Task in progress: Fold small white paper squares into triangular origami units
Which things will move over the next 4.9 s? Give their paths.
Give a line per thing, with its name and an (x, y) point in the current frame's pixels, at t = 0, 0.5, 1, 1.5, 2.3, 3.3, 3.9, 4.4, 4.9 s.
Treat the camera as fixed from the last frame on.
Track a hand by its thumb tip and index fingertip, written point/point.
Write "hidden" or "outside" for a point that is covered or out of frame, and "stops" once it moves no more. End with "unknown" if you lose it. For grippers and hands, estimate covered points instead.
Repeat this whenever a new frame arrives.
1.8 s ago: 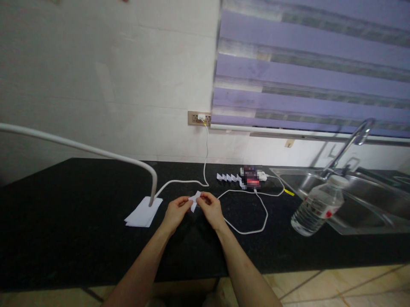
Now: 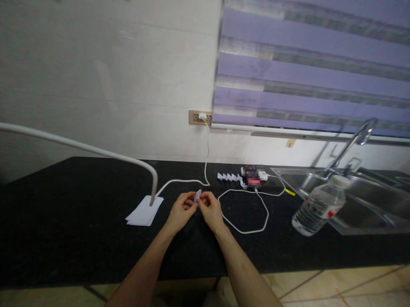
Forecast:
small folded white paper: (197, 196) (193, 203) (190, 203) (190, 202) (196, 201) (194, 199) (193, 202) (193, 203) (195, 199)
left hand: (198, 204)/(197, 195) (194, 201)/(194, 194) (189, 203)/(192, 195) (190, 203)/(194, 198) (197, 204)/(198, 202) (193, 201)/(194, 207) (191, 200)/(195, 204) (193, 202)/(195, 204) (195, 202)/(196, 202)

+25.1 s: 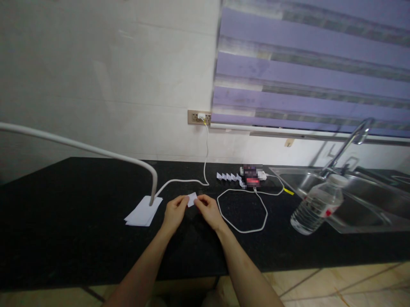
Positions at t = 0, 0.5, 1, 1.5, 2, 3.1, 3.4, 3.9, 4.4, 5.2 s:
right hand: (195, 200)/(194, 202) (195, 200)/(195, 199) (196, 199)/(195, 197) (196, 200)/(196, 192) (196, 200)/(194, 197) (199, 197)/(196, 200) (199, 198)/(196, 200) (197, 198)/(198, 196) (196, 198)/(196, 193) (192, 202)/(189, 198)

